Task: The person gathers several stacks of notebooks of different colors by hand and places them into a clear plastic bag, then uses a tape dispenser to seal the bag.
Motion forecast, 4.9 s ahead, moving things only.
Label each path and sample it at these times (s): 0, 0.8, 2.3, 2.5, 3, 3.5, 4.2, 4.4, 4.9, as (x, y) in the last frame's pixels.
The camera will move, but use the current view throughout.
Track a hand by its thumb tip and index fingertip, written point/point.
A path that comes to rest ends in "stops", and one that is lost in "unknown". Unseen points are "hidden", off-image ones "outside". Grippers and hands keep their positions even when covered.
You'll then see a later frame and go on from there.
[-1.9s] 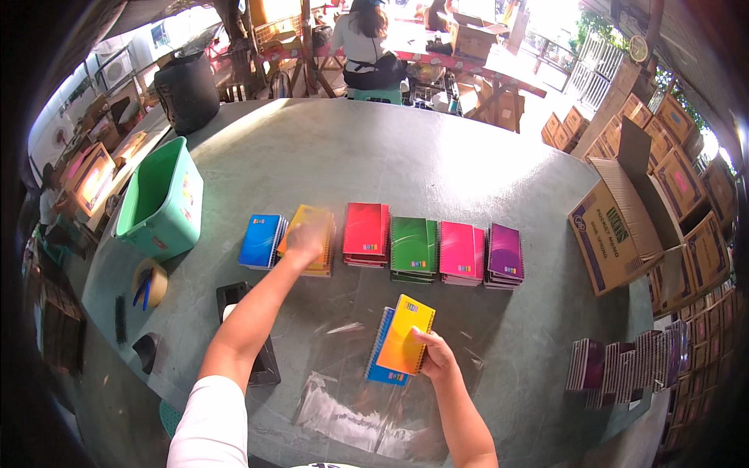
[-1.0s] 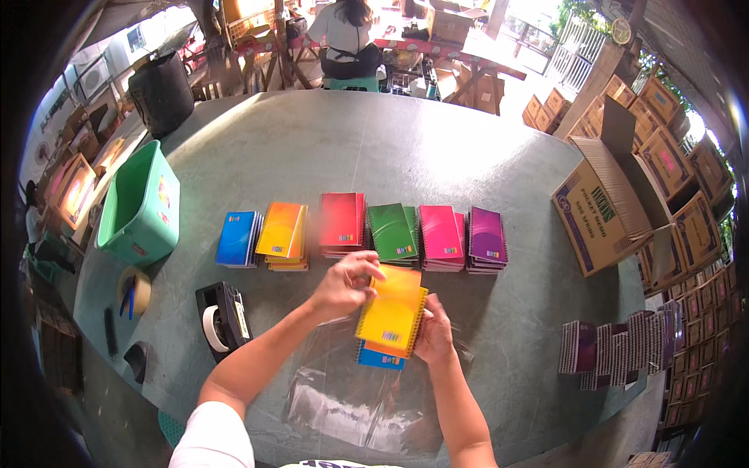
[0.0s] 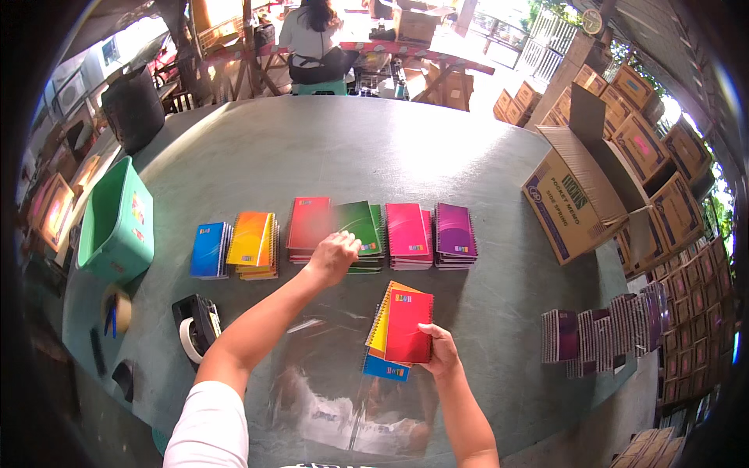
stack of assorted spiral notebooks: (400, 331) (423, 342) (426, 349) (440, 358) (453, 367) (469, 362) (447, 409) (389, 421) (342, 408)
left hand: (351, 256)/(358, 241) (418, 280)/(433, 269) (387, 259)/(396, 254) (443, 363)/(457, 349) (455, 251)/(453, 242) (478, 331)/(477, 324) (410, 423)/(455, 414) (367, 437)/(373, 398) (345, 430)/(314, 377)
right hand: (423, 326)/(406, 322) (459, 325)/(429, 325) (446, 339)/(431, 333) (475, 339)/(446, 339) (473, 369)/(460, 363) (492, 349)/(478, 342) (461, 397)/(439, 381) (428, 409)/(404, 363) (332, 444)/(365, 386)

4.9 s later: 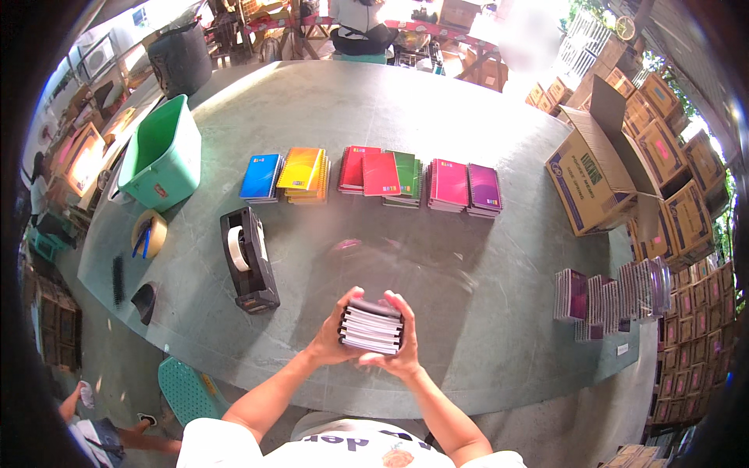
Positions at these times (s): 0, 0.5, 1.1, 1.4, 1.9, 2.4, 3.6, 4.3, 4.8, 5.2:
stack of assorted spiral notebooks: (372, 326) (401, 339) (402, 323) (399, 318) stops
clear plastic bag: (386, 298) (386, 298) (386, 298) (386, 298) (411, 329) (416, 321) (417, 324) (404, 317) (396, 317) (370, 322)
left hand: (371, 351)/(351, 290) (392, 355)/(384, 317) (402, 352)/(393, 331) (404, 347)/(392, 328) (402, 345)/(385, 322) (398, 345)/(384, 314) (424, 373)/(417, 374) (423, 290)/(414, 269) (426, 283)/(433, 277) (347, 279)/(351, 270)
right hand: (360, 358)/(400, 299) (383, 356)/(417, 324) (432, 328)/(444, 317) (444, 326)/(454, 312) (449, 347)/(452, 347) (437, 351)/(437, 354) (447, 353)/(441, 364) (401, 337)/(407, 333) (391, 361)/(384, 345) (394, 353)/(396, 326)

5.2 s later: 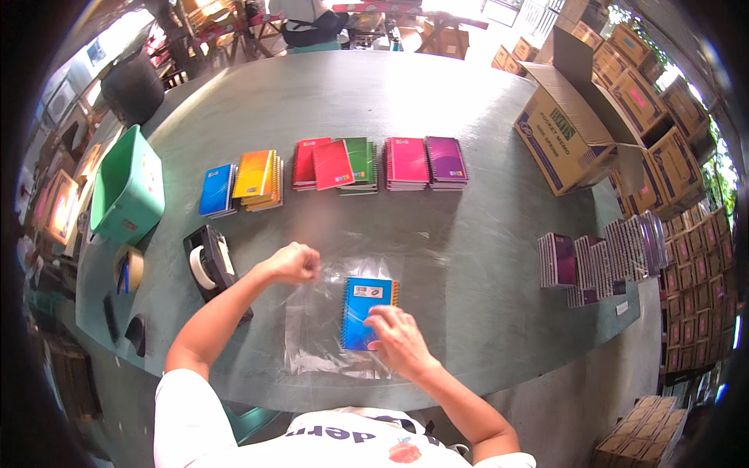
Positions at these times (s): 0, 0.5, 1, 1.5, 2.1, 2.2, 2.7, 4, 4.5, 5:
clear plastic bag: (345, 318) (366, 315) (375, 316) (374, 309) (377, 314) (373, 316) (373, 322) (376, 318) (374, 318) (375, 326)
left hand: (315, 278)/(319, 269) (362, 324)/(355, 322) (382, 333)/(373, 329) (395, 344)/(381, 334) (226, 313)/(235, 324) (227, 330)/(229, 335) (402, 305)/(376, 295) (360, 341)/(365, 330) (367, 313)/(367, 302) (356, 347)/(360, 338)
right hand: (372, 348)/(369, 321) (376, 347)/(377, 296) (373, 302)/(368, 270) (399, 338)/(385, 312) (391, 317)/(396, 306) (389, 322)/(391, 300) (382, 326)/(398, 272) (390, 347)/(383, 336) (387, 319)/(385, 300) (397, 352)/(379, 337)

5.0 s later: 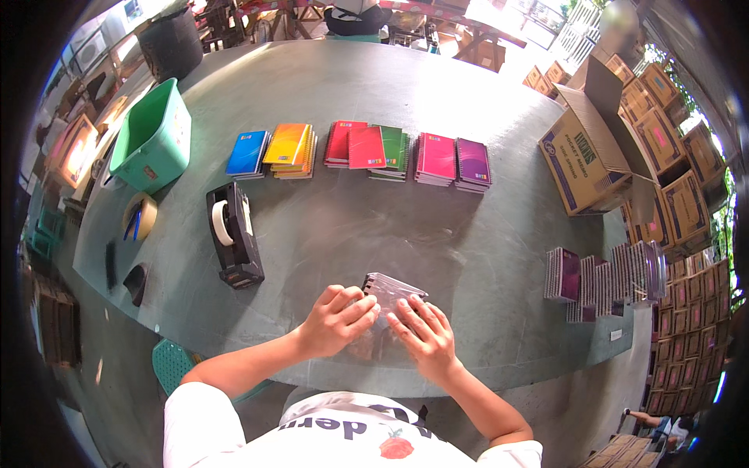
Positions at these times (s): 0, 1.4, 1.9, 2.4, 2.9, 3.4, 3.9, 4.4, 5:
stack of assorted spiral notebooks: (391, 301) (388, 304) (378, 310) (386, 305) (385, 294) (386, 313) (382, 306) (385, 320) (377, 320)
clear plastic bag: (391, 301) (388, 304) (378, 310) (386, 305) (370, 296) (388, 313) (382, 301) (385, 320) (377, 320)
left hand: (367, 321)/(373, 312) (388, 310)/(378, 314) (428, 376)/(418, 373) (409, 364)/(401, 362) (381, 332)/(386, 307) (368, 348)/(372, 325) (357, 363)/(386, 358) (380, 316)/(384, 312) (387, 298)/(389, 292)
right hand: (405, 333)/(391, 314) (406, 336)/(399, 317) (369, 310)/(377, 260) (396, 303)/(396, 267) (414, 324)/(422, 265) (426, 322)/(431, 290) (395, 330)/(387, 316) stops

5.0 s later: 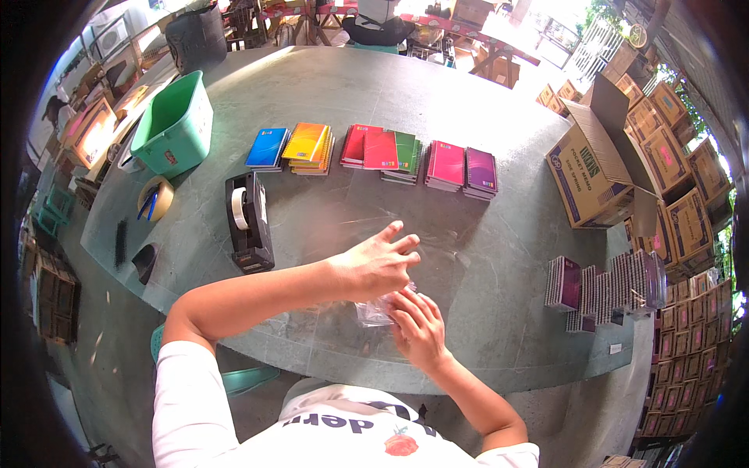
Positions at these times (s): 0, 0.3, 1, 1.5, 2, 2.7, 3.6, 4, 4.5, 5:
stack of assorted spiral notebooks: (382, 304) (384, 298) (385, 300) (381, 299) (380, 298) (382, 298) (432, 305) (577, 281) (574, 289) (574, 289)
clear plastic bag: (382, 304) (384, 298) (385, 295) (381, 299) (380, 298) (382, 298) (432, 305) (577, 281) (574, 289) (574, 289)
left hand: (393, 288)/(395, 283) (359, 307)/(361, 299) (381, 294)/(389, 276) (377, 320)/(375, 311) (239, 227)/(240, 239) (349, 297)/(350, 306) (414, 326)/(434, 283) (557, 304)/(579, 295) (520, 288)/(543, 281) (266, 157)/(251, 159)
right hand: (395, 322)/(390, 309) (389, 325)/(390, 313) (391, 303)/(396, 285) (391, 322)/(387, 307) (393, 320)/(384, 310) (395, 321)/(385, 309) (463, 280)/(446, 281) (544, 381)/(537, 379) (542, 336)/(543, 332) (520, 282)/(520, 277)

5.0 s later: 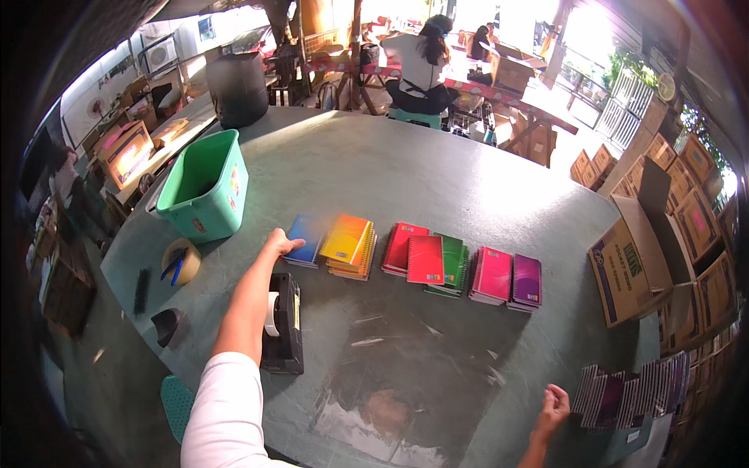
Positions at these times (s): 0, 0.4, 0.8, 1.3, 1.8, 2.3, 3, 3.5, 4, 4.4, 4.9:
stack of assorted spiral notebooks: (305, 238) (300, 230) (411, 300) (423, 332) (453, 357) (466, 332) (485, 358) (495, 369) (492, 378) (489, 378) (495, 375)
red spiral notebook: (426, 260) (426, 260) (426, 260) (426, 260) (458, 359) (483, 344) hidden hidden hidden hidden hidden
left hand: (298, 241)/(282, 239) (308, 232)/(295, 224) (345, 270)/(341, 251) (426, 296)/(426, 288) (447, 317)/(465, 311) (460, 352)/(463, 349) (495, 325)/(496, 313) (499, 333)/(517, 343) (536, 316)/(543, 313) (479, 294)/(488, 281) (522, 335)/(519, 327)
right hand: (547, 392)/(548, 388) (426, 327)/(426, 320) (416, 304)/(414, 297) (428, 334)/(425, 326) (477, 348)/(455, 340) (479, 342)/(468, 333) (497, 357)/(488, 346) (525, 362)/(505, 355) (532, 374)/(506, 366) (511, 383)/(500, 376) (509, 376)/(503, 372)

